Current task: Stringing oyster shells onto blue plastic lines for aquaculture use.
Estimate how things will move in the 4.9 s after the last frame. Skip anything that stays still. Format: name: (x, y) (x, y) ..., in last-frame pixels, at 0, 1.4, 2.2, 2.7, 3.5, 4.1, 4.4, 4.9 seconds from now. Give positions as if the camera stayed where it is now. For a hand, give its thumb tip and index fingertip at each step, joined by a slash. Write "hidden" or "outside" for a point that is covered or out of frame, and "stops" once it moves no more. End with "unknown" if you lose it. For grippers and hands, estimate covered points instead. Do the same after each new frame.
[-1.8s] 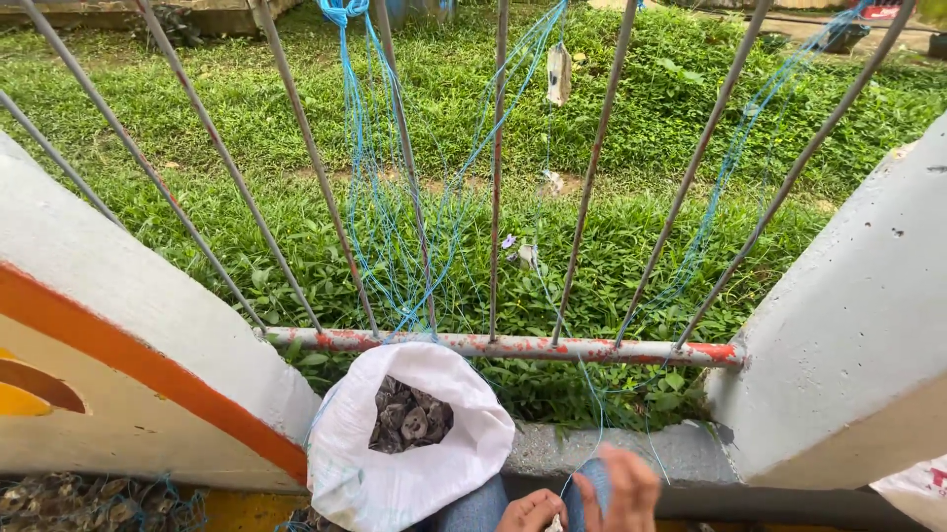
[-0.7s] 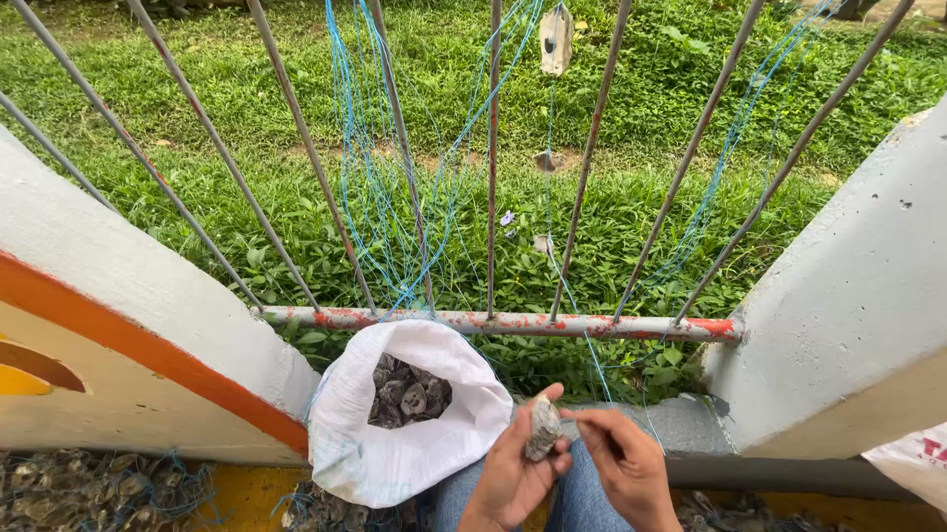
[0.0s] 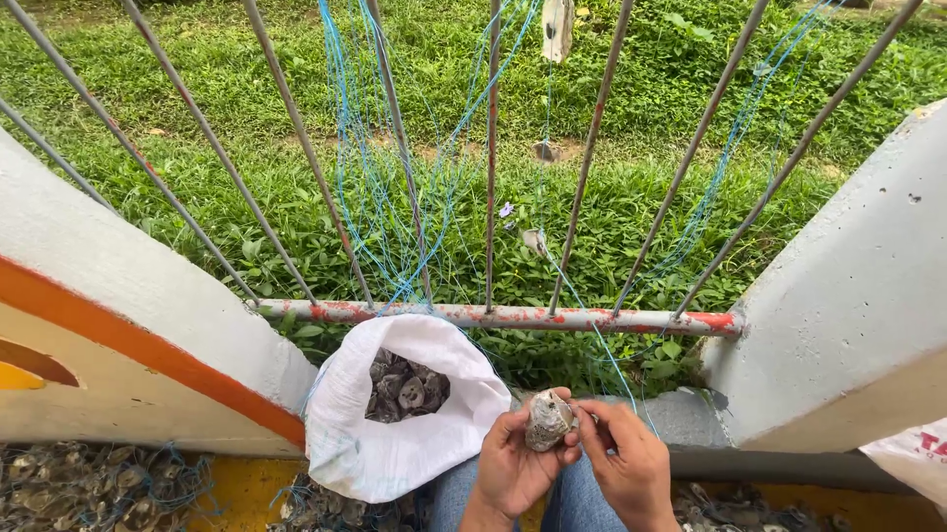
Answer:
grey-white oyster shell: (547, 420) (543, 462) (538, 382) (553, 369) (546, 368) (547, 372) (551, 372) (550, 381)
blue line strung with shells: (595, 328) (589, 333) (535, 328) (553, 330) stops
left hand: (523, 410)/(563, 393) (557, 461)/(547, 437) (530, 388)/(528, 374) (544, 374)/(547, 359) (539, 370)/(540, 355) (541, 374)/(541, 357) (539, 375)/(544, 355) (543, 374)/(544, 363)
right hand: (579, 421)/(581, 404) (549, 464)/(553, 444) (628, 481)/(615, 467) (575, 469)/(570, 462) (570, 465)/(565, 461) (569, 474)/(564, 470) (568, 478)/(560, 472) (588, 347)/(589, 340)

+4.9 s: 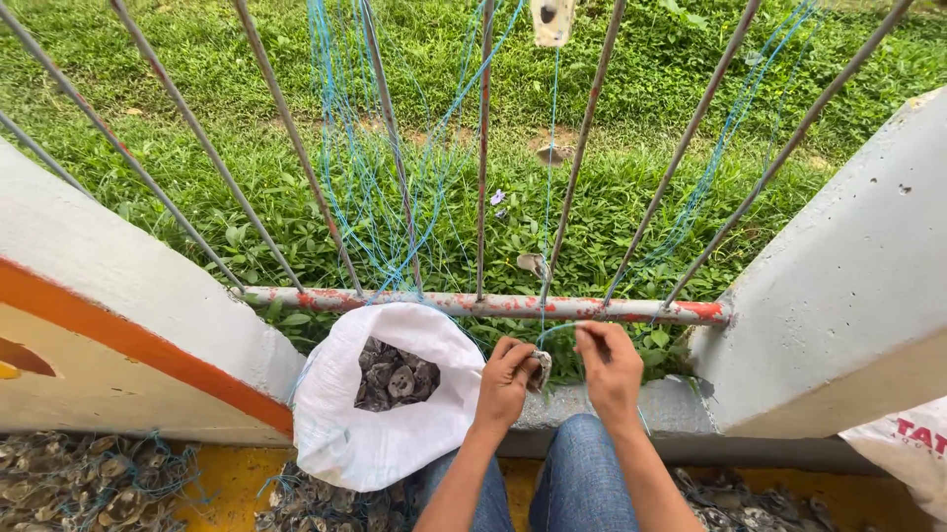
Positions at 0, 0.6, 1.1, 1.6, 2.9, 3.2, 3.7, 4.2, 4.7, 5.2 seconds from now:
grey-white oyster shell: (540, 368) (525, 373) (528, 375) (532, 362) (533, 383) (527, 371) (508, 341) stops
blue line strung with shells: (542, 313) (540, 306) (553, 304) (538, 306) (535, 313) (534, 311) (530, 356) (534, 366) (528, 372) (550, 372)
left hand: (534, 361)/(535, 351) (528, 359)/(530, 348) (533, 360)/(534, 351) (529, 351)/(528, 342) (538, 350)/(535, 353) (531, 356)/(522, 337) (535, 447)/(544, 450) (532, 443)/(538, 454) (490, 446)/(484, 456) (413, 372)/(410, 370)
right hand: (579, 335)/(579, 328) (544, 331)/(534, 332) (550, 346)/(552, 336) (558, 431)/(547, 415) (546, 465)/(536, 435) (540, 451)/(532, 434) (532, 414)/(531, 410) (536, 417)/(545, 397) (519, 464)/(517, 454) (529, 451)/(529, 439)

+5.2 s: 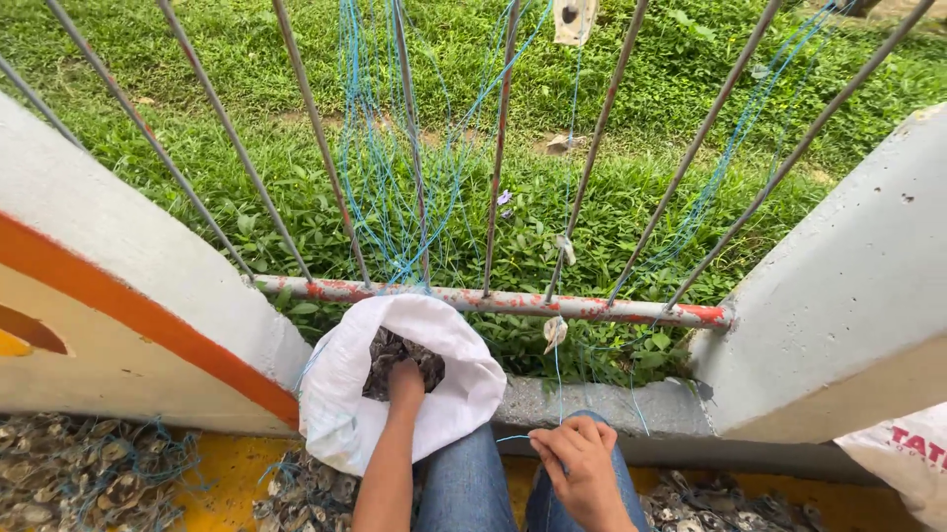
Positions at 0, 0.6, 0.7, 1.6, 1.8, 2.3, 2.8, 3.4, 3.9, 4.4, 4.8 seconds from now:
round pale oyster shell: hidden (460, 379) (479, 391) (541, 404) (543, 407) (543, 423) (538, 424) (544, 418) (544, 417) (544, 429) (546, 430)
blue line strung with shells: (558, 369) (540, 363) (542, 354) (577, 360) (582, 362) (561, 370) (574, 361) (553, 354) (514, 357) (532, 359) (531, 361)
left hand: (416, 368)/(413, 367) (450, 398)/(445, 372) (472, 411)/(469, 381) (522, 412)/(525, 412) (516, 409)/(526, 416) (532, 425)/(533, 420) (516, 407)/(520, 404) (550, 402)/(552, 391) (539, 399)/(539, 398) (539, 408)/(538, 407) (541, 412)/(545, 407)
right hand: (535, 447)/(535, 435) (543, 414)/(536, 410) (544, 403)/(535, 398) (569, 411)/(574, 406) (567, 413)/(573, 409) (552, 428)/(556, 423) (567, 421)/(564, 409) (563, 409)/(538, 385) (552, 409)/(553, 391) (547, 425)/(553, 412) (546, 422)/(548, 406)

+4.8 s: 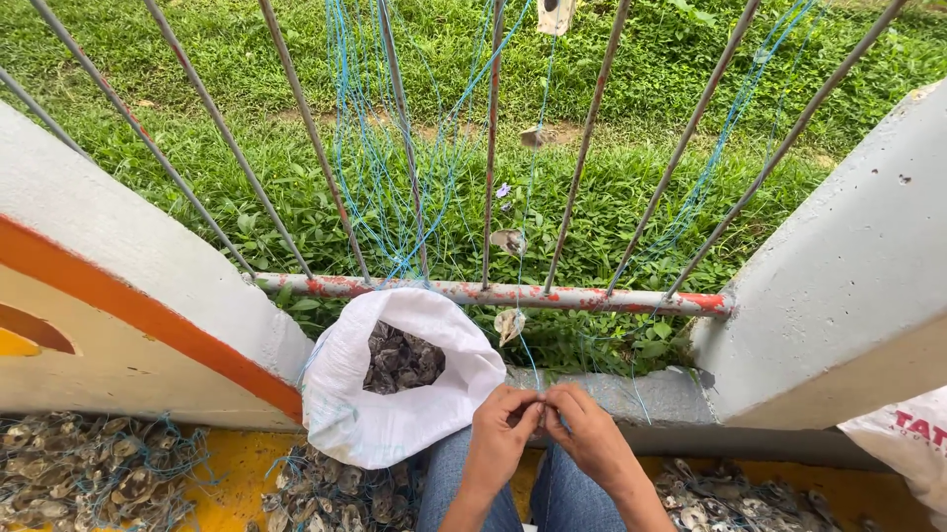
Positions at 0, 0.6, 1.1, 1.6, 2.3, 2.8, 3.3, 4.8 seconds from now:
round pale oyster shell: (545, 423) (547, 425) (547, 429) (549, 430) (551, 436) (549, 433) (548, 430) (550, 449)
blue line strung with shells: (528, 355) (535, 354) (522, 355) (520, 355) (526, 354) (544, 361) (552, 363) (555, 367)
left hand: (539, 405)/(544, 400) (536, 398)/(539, 407) (535, 395)/(535, 402) (536, 393)/(535, 400) (539, 399)/(533, 403) (535, 438)/(542, 409) (539, 423)/(537, 412) (541, 429)/(535, 420)
right hand: (544, 416)/(546, 400) (560, 417)/(550, 401) (562, 421)/(549, 410) (563, 417)/(563, 417) (557, 422)/(558, 420) (552, 429)/(544, 413) (551, 415)/(557, 409) (552, 426)/(556, 420)

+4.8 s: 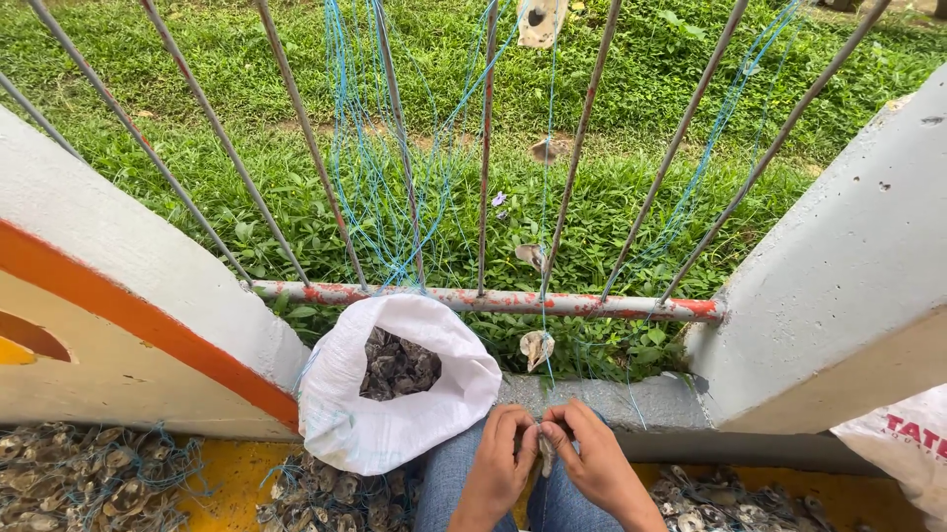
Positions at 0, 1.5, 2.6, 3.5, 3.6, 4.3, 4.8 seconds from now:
blue line strung with shells: (549, 369) (559, 370) (569, 369) stops
left hand: (536, 431)/(529, 422) (540, 444)/(544, 438) (551, 437)/(555, 428) (541, 432)/(539, 430) (540, 436)/(540, 435) (547, 449)/(550, 445) (543, 449)/(547, 444)

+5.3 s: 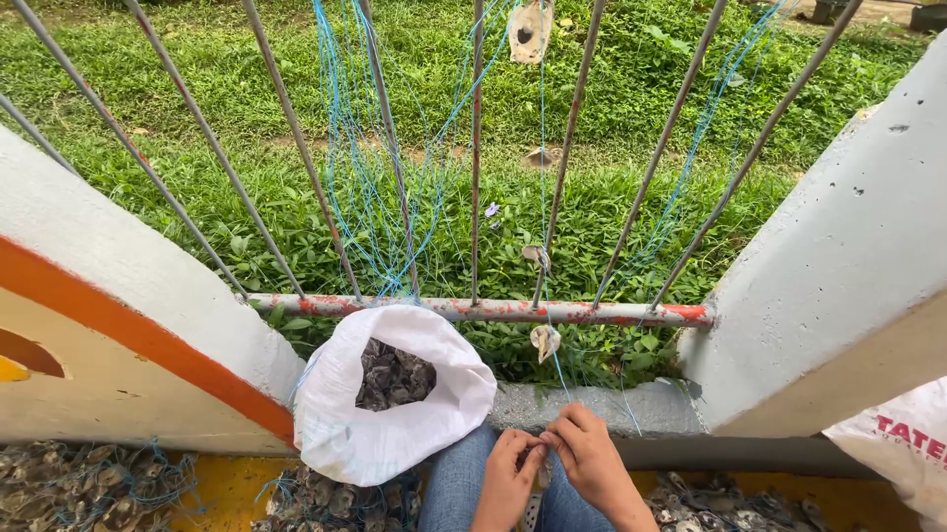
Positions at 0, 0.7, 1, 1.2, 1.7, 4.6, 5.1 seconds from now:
round pale oyster shell: (542, 473) (516, 447) (527, 452) (527, 454) (555, 442) (498, 331) (498, 331)
blue line strung with shells: (559, 371) (551, 331) (558, 319) (559, 317) (575, 301) (517, 183) (517, 183)
loose blue plastic line: (469, 92) (469, 92) (469, 92) (478, 83) (495, 67) (498, 124) (497, 128)
left hand: (542, 449)/(540, 446) (525, 357)/(515, 330) (507, 226)/(472, 191) (531, 55)/outside (480, 93)/(475, 115) unknown
right hand: (548, 439)/(551, 435) (523, 436)/(530, 435) (532, 429)/(538, 428) (530, 428)/(536, 426) (558, 410)/(563, 410) (539, 49)/(522, 59) (531, 32)/(517, 38)

